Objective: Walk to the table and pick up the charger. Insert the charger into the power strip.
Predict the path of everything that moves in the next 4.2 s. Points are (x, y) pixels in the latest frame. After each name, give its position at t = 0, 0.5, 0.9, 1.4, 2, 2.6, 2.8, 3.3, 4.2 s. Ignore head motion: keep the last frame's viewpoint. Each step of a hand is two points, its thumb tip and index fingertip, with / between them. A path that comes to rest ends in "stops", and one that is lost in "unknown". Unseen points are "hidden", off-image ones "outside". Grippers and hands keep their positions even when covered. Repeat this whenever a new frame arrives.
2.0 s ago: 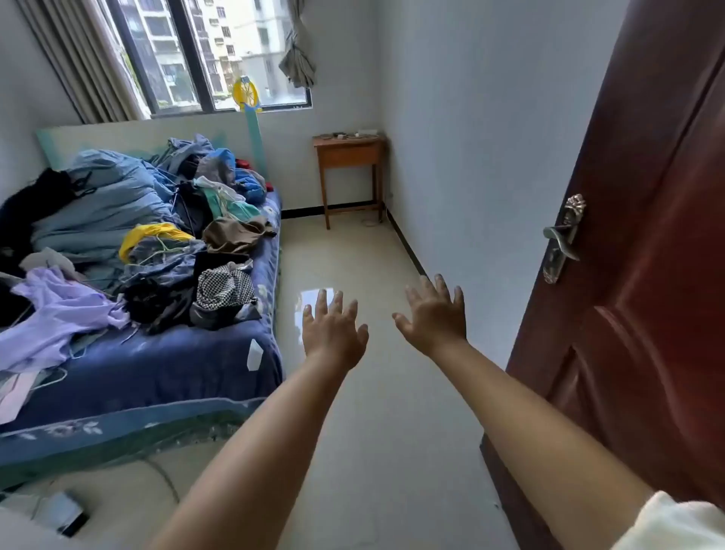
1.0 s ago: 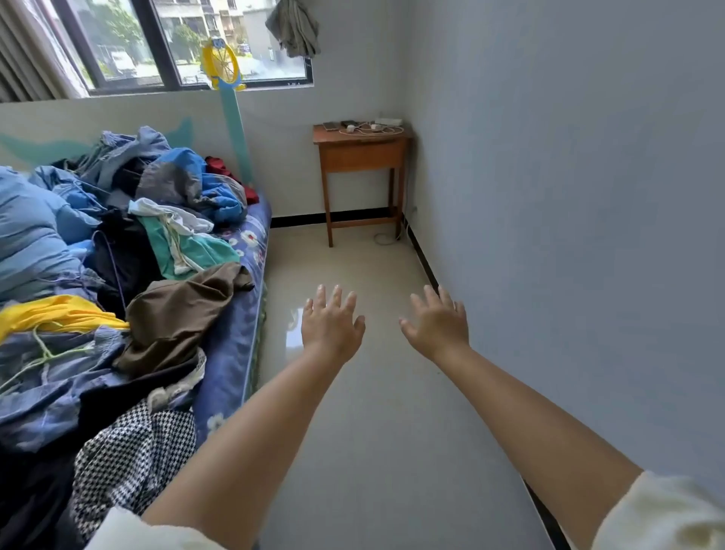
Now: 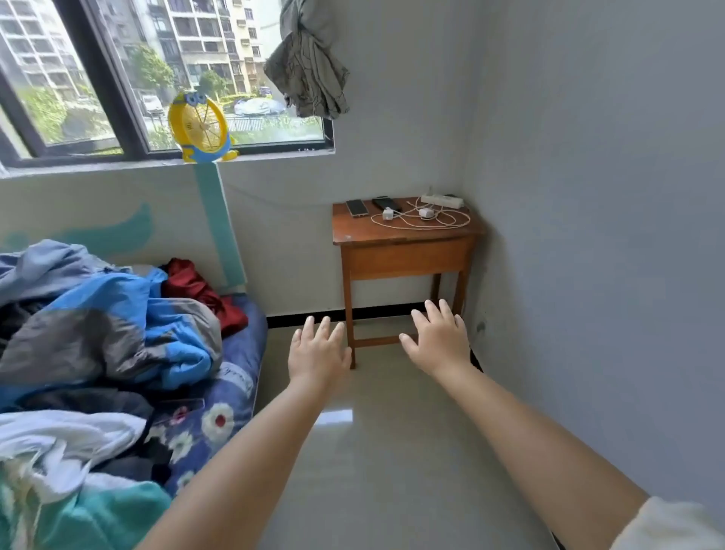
white charger plug: (387, 213) (387, 213) (387, 213) (387, 213) (392, 216) (444, 189) (441, 193) (436, 192) (435, 193)
left hand: (348, 343)/(339, 315) (365, 241)/(361, 230) (360, 214)/(357, 206) (376, 221)/(375, 217) (375, 223)/(374, 219) (409, 200)/(407, 194) (408, 202)/(404, 197) stops
right hand: (402, 333)/(414, 310) (397, 244)/(406, 235) (397, 214)/(405, 209) (387, 211)/(392, 208) (387, 217)/(388, 209) (444, 192)/(442, 188) (443, 193)/(439, 190) (438, 190)/(433, 190) (437, 191)/(432, 189)

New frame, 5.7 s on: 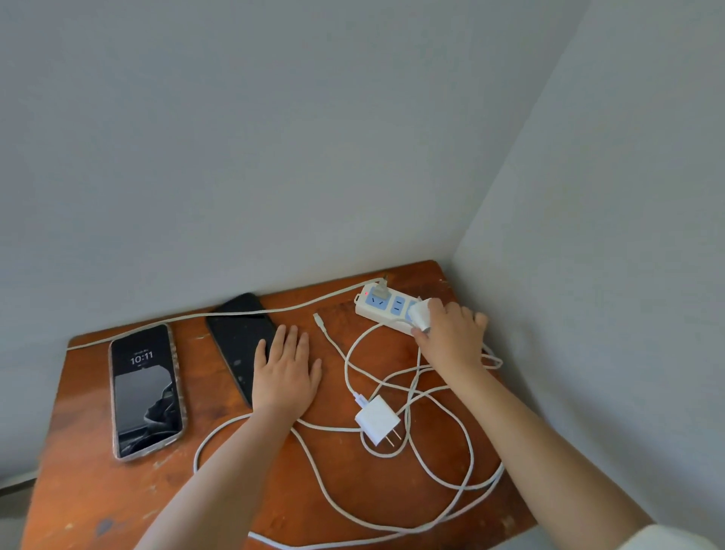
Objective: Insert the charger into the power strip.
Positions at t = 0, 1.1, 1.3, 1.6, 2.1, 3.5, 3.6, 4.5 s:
white charger plug: (420, 314) (394, 299) (397, 301) (393, 296) (398, 295) (398, 288) (402, 289) (402, 295)
left hand: (320, 351)/(303, 323) (320, 350)/(304, 322) (320, 350)/(303, 322) (320, 350)/(303, 322) (320, 352)/(303, 324) (320, 351)/(302, 323) (319, 352)/(303, 323) (281, 379)/(270, 342)
right hand: (414, 320)/(430, 298) (392, 298)/(386, 270) (394, 299)/(396, 280) (404, 309)/(391, 284) (400, 335)/(405, 313) (399, 343)/(399, 305) (401, 344)/(402, 307) (404, 368)/(396, 341)

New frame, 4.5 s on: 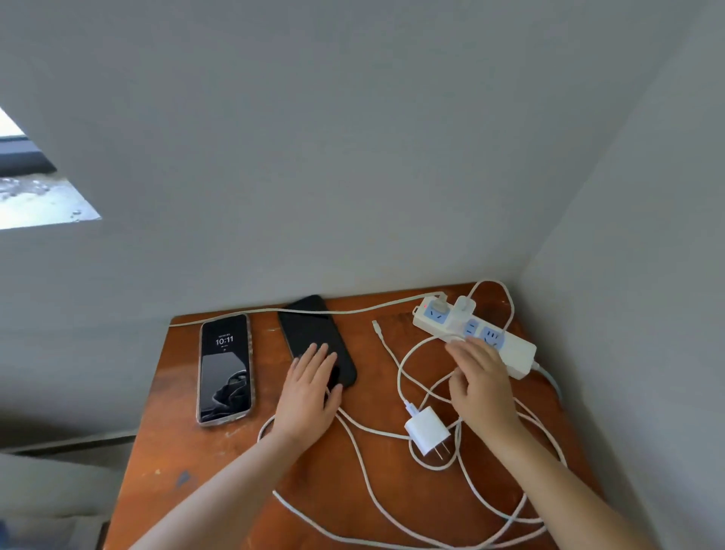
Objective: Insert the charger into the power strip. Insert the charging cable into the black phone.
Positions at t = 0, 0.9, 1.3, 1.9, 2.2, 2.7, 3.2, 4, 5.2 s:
black phone: (314, 337) (314, 337) (314, 337) (314, 337) (314, 337) (314, 337) (312, 349) (307, 366) (310, 376)
white charging cable: (362, 426) (362, 426) (362, 426) (362, 426) (341, 434) (341, 386) (340, 412) (359, 405) (360, 412)
white charging cable: (398, 363) (378, 336) (398, 362) (390, 388) (361, 382) stops
left hand: (339, 377)/(332, 341) (306, 421)/(286, 383) (306, 422)/(288, 385) (304, 426)/(291, 388) (290, 423)/(287, 392) (305, 378)/(325, 331) (313, 402)/(359, 352) (323, 412)/(347, 341) (327, 423)/(349, 351)
right hand: (459, 384)/(452, 356) (376, 348)/(378, 337) (411, 373)/(414, 368) (400, 438)/(399, 429) (344, 451)/(348, 431) (348, 382)/(346, 382) (346, 408)/(343, 396) (367, 418)/(363, 413) (361, 426)/(361, 417)

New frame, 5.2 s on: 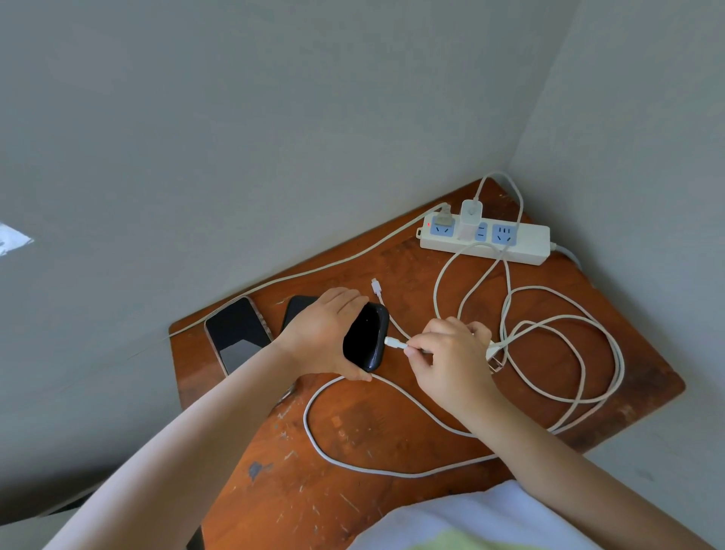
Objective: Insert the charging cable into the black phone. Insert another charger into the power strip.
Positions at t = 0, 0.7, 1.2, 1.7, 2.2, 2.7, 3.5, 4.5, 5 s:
white charger plug: (493, 350) (493, 350) (493, 350) (493, 350) (493, 350) (493, 350) (493, 350) (515, 318) (526, 303)
black phone: (343, 331) (348, 337) (334, 343) (334, 320) stops
white charging cable: (407, 347) (405, 352) (398, 365) (401, 361) (399, 367) (393, 359) stops
left hand: (377, 369)/(371, 294) (380, 378)/(373, 300) (374, 386)/(373, 308) (361, 364)/(379, 300) (362, 360)/(378, 302) (364, 416)/(336, 371) (363, 418)/(335, 374) (362, 415)/(335, 373) (447, 360)/(430, 326)
right hand: (411, 359)/(410, 351) (412, 362)/(412, 357) (404, 378)/(403, 375) (412, 387)/(409, 376) (406, 376)/(401, 373) (413, 419)/(400, 392) (429, 396)/(421, 378) (439, 330)/(441, 313) (538, 276)/(543, 279)

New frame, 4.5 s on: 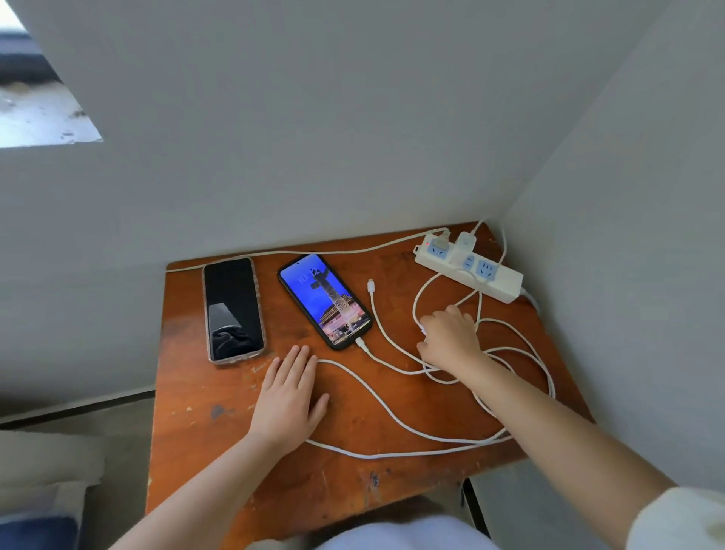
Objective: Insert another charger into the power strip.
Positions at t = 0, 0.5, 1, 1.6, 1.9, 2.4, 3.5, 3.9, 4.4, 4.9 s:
white charger plug: (480, 337) (496, 330) (511, 338) (537, 285) (536, 277) (523, 283) (515, 258) (504, 258) (500, 255) (500, 254)
left hand: (330, 386)/(316, 344) (416, 358)/(409, 326) (435, 341)/(427, 313) (496, 293)/(501, 273) (491, 289)/(506, 271) (475, 290)/(475, 293) (461, 296)/(467, 268) (468, 295)/(468, 267) stops
right hand: (415, 332)/(419, 319) (506, 308)/(509, 312) (513, 346)/(500, 315) (539, 285)/(535, 271) (540, 276)/(539, 266) (530, 282)/(526, 276) (527, 260)/(519, 250) (519, 254)/(512, 252) (506, 266)/(507, 254) (506, 255)/(501, 245)

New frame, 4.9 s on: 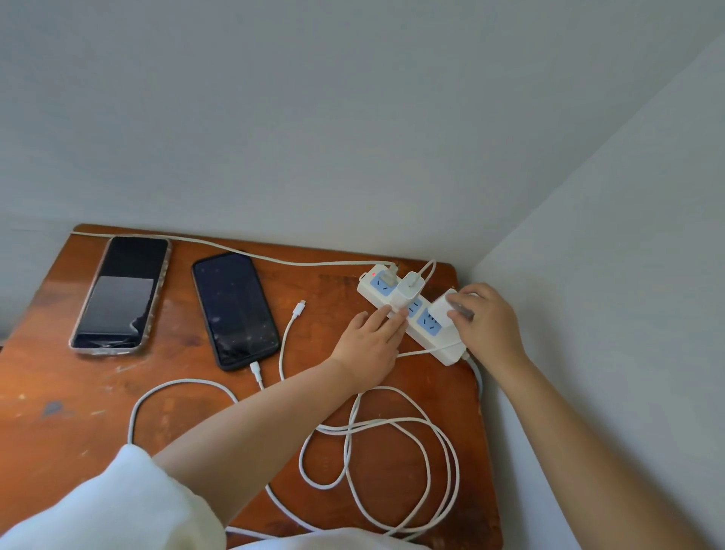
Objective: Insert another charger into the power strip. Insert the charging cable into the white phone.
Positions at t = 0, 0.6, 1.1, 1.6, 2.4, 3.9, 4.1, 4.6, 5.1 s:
white charger plug: (445, 307) (440, 307) (440, 308) (438, 308) (436, 308) (425, 313) stops
white phone in clear case: (121, 295) (121, 295) (121, 295) (121, 295) (121, 295) (121, 295) (121, 295) (122, 292) (108, 321)
white charging cable: (283, 342) (283, 342) (283, 342) (283, 342) (283, 342) (293, 360) (299, 373) (145, 358) (149, 393)
left hand: (399, 347)/(409, 316) (399, 344)/(410, 312) (398, 344)/(409, 313) (398, 346)/(409, 313) (398, 346)/(408, 313) (134, 427)/(147, 373) (132, 434)/(149, 376) (84, 326)/(154, 312) (84, 357)/(165, 318)
right hand: (454, 310)/(452, 297) (446, 309)/(445, 293) (444, 311)/(440, 293) (443, 336)/(447, 313) (432, 349)/(440, 317) (289, 318)/(300, 307) (300, 335)/(305, 330) (127, 365)/(121, 350) (121, 410)/(123, 391)

